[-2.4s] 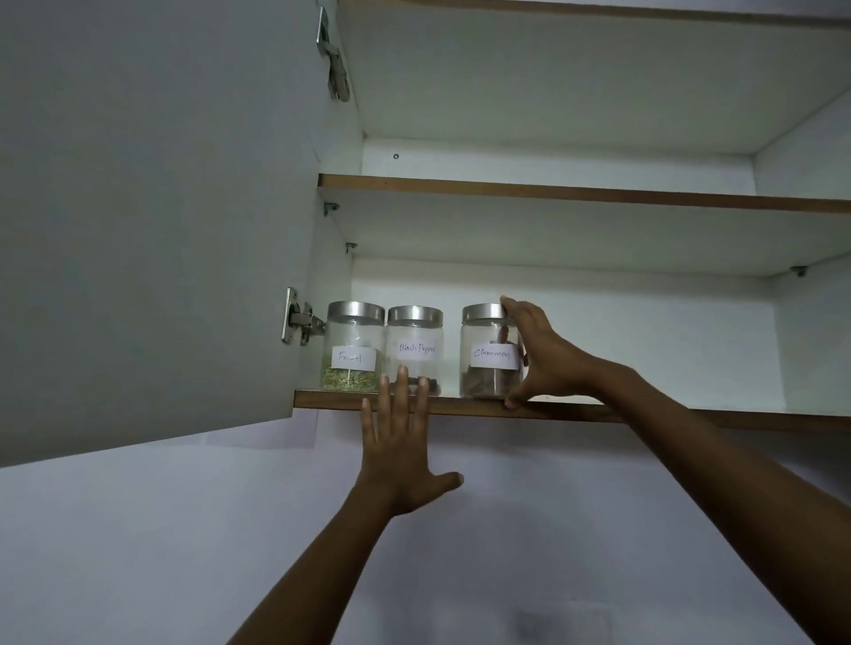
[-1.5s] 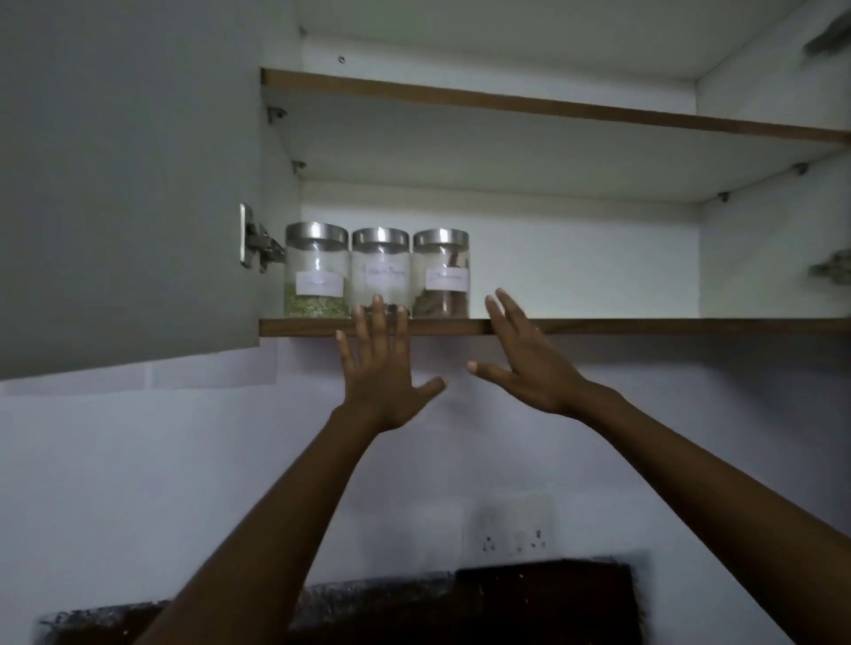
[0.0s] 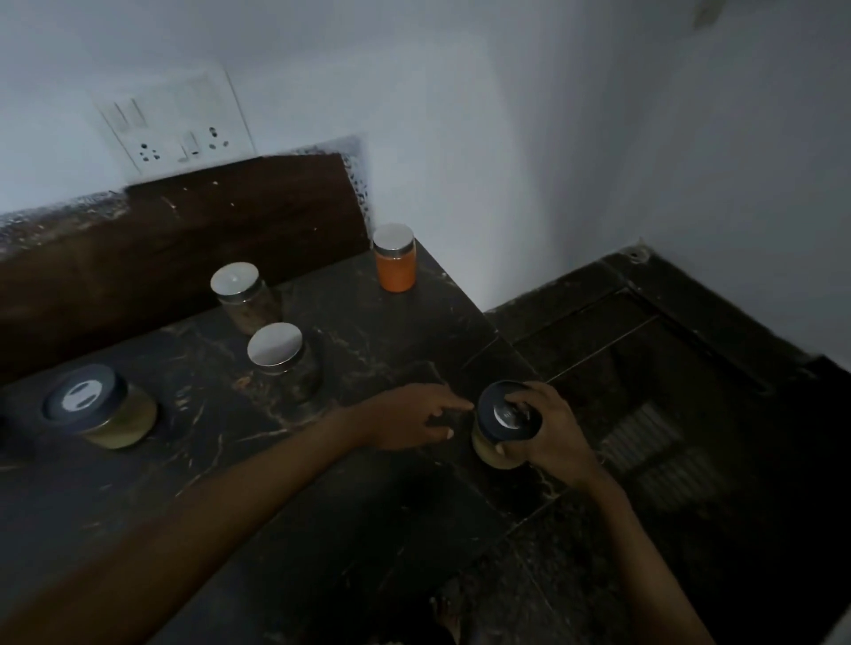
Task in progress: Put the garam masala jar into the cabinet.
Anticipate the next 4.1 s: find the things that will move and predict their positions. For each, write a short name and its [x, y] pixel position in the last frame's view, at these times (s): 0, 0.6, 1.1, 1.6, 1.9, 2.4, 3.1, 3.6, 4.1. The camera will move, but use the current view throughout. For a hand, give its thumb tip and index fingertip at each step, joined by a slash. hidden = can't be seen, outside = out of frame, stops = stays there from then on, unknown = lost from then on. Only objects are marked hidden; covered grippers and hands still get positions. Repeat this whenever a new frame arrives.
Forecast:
garam masala jar with grey lid: [504, 426] [308, 422] [204, 465] [192, 474] [189, 471] [185, 464] [183, 454] [158, 448] [147, 417]
left hand: [449, 427]/[472, 397] [286, 486]/[268, 368] [209, 535]/[159, 404] [203, 551]/[148, 407] [189, 548]/[145, 405] [175, 543]/[135, 394] [191, 544]/[126, 381] [178, 533]/[98, 369] [160, 509]/[93, 334]
right hand: [499, 451]/[505, 397] [314, 362]/[303, 359] [190, 452]/[204, 377] [213, 550]/[187, 390] [214, 548]/[199, 380] [213, 549]/[205, 373] [201, 528]/[193, 364] [185, 526]/[148, 361] [170, 496]/[128, 320]

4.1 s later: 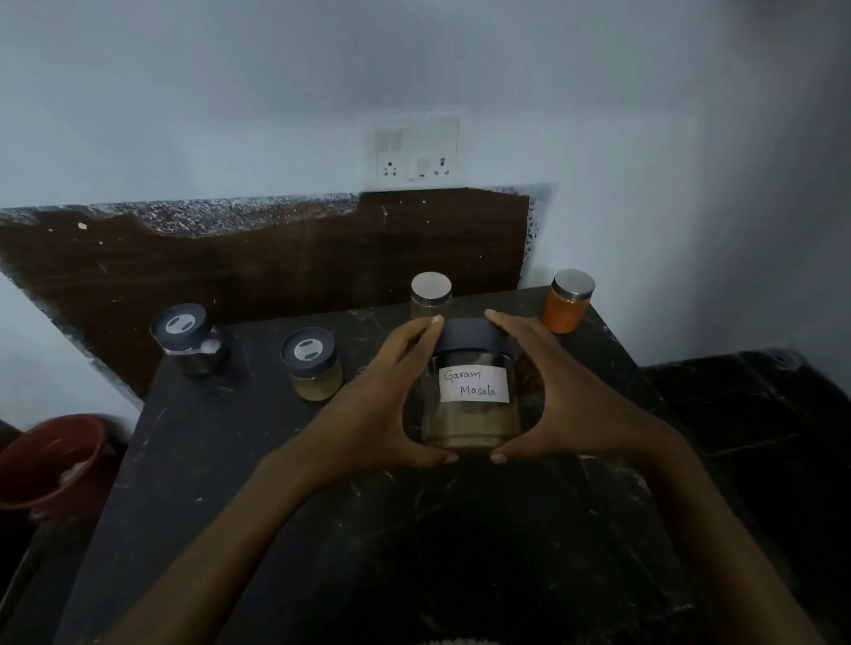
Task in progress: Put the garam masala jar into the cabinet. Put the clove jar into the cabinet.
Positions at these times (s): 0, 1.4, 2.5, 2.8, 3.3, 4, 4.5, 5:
garam masala jar with grey lid: [471, 386] outside outside outside hidden hidden hidden hidden
clove jar with silver lid: [465, 355] [465, 355] [465, 355] [465, 355] [465, 355] [466, 368] [472, 356] [461, 397]
right hand: [485, 456]/[483, 306] outside outside outside [421, 242]/[430, 165] [458, 381]/[475, 338] [470, 343]/[472, 314] [470, 372]/[464, 337]

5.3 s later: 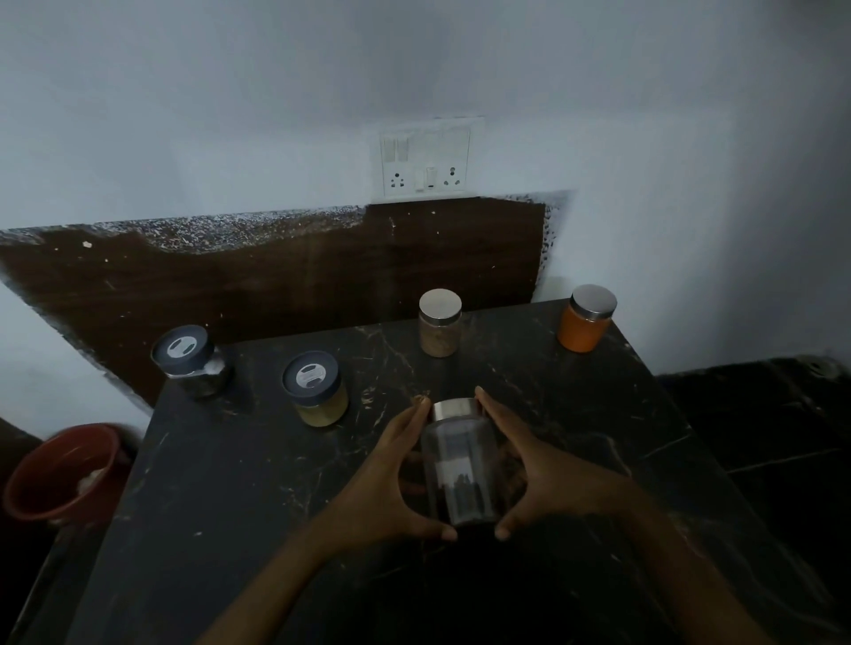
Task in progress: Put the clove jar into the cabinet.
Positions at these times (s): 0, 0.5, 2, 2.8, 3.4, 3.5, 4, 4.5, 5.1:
clove jar with silver lid: [464, 461] [451, 451] [453, 412] [453, 405] [446, 350] [443, 297] outside hidden outside
left hand: [453, 533]/[431, 395] [458, 521]/[435, 385] [455, 491]/[420, 344] [463, 482]/[429, 339] [445, 438]/[411, 280] [446, 393]/[407, 222] outside unknown
right hand: [493, 534]/[478, 388] [467, 522]/[464, 380] [476, 489]/[477, 341] [468, 482]/[470, 332] [474, 433]/[472, 269] [472, 393]/[473, 213] outside unknown

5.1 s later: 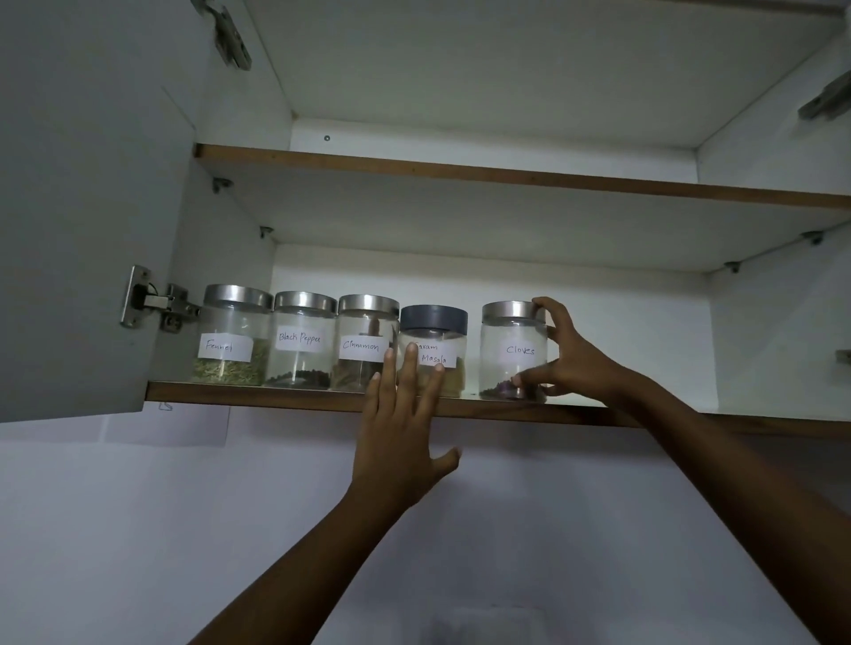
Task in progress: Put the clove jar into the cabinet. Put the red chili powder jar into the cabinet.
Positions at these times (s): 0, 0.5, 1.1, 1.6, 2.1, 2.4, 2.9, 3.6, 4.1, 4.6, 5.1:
clove jar with silver lid: [512, 351] [498, 349] [495, 358] stops
left hand: [466, 440]/[437, 356] [464, 450]/[437, 356] [581, 598]/[590, 550] outside outside outside outside outside outside outside outside
right hand: [513, 386]/[524, 305] [496, 386]/[530, 303] [589, 611]/[597, 507] outside outside outside outside outside outside outside outside

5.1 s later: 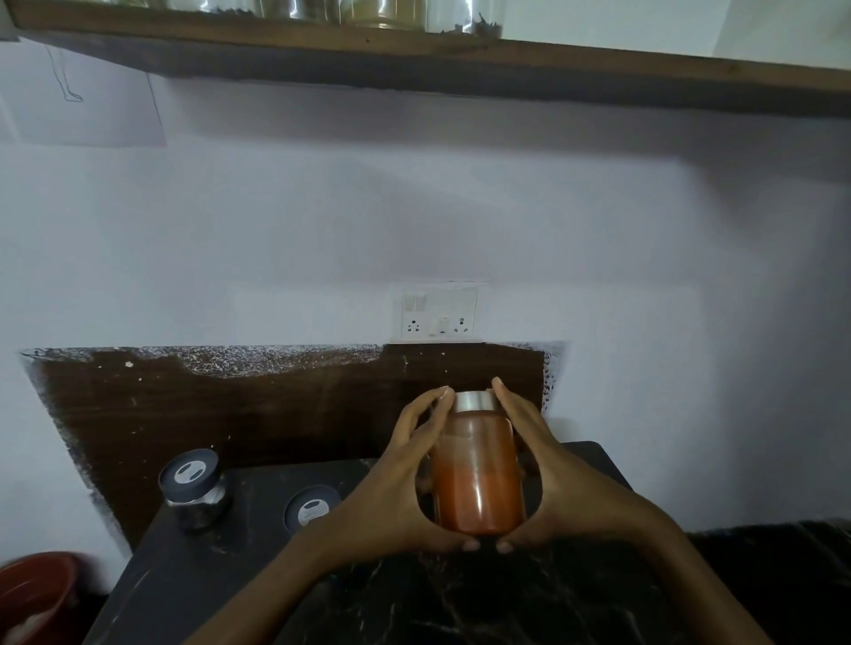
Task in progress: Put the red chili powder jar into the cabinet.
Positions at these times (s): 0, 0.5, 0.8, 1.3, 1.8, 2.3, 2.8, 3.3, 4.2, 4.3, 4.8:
red chili powder jar with silver lid: [476, 464] [477, 462] [470, 457] [468, 449] [471, 444] [483, 381] [580, 35] outside outside outside outside
left hand: [481, 542]/[452, 382] [480, 537]/[451, 381] [478, 532]/[451, 381] [473, 522]/[446, 374] [472, 520]/[444, 365] [476, 462]/[457, 297] [538, 176]/outside [456, 104]/outside [457, 135]/outside [456, 135]/[454, 2] [410, 159]/[430, 138]
right hand: [485, 543]/[496, 378] [489, 539]/[494, 379] [481, 535]/[492, 374] [483, 528]/[497, 366] [489, 526]/[499, 361] [495, 461]/[505, 298] [565, 185]/outside [584, 59]/outside [531, 24]/outside [531, 26]/outside [487, 127]/[486, 116]

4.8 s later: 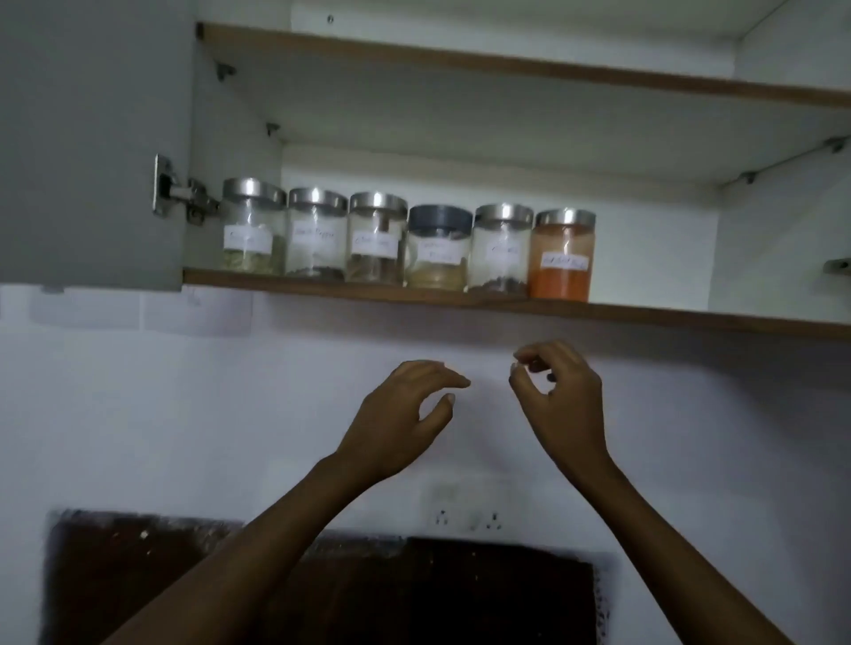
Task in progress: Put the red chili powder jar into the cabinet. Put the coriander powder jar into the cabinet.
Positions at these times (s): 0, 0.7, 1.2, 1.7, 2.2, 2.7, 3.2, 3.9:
left hand: [450, 391]/[468, 374] outside outside outside outside outside outside outside
right hand: [517, 368]/[516, 360] outside outside outside outside outside outside outside

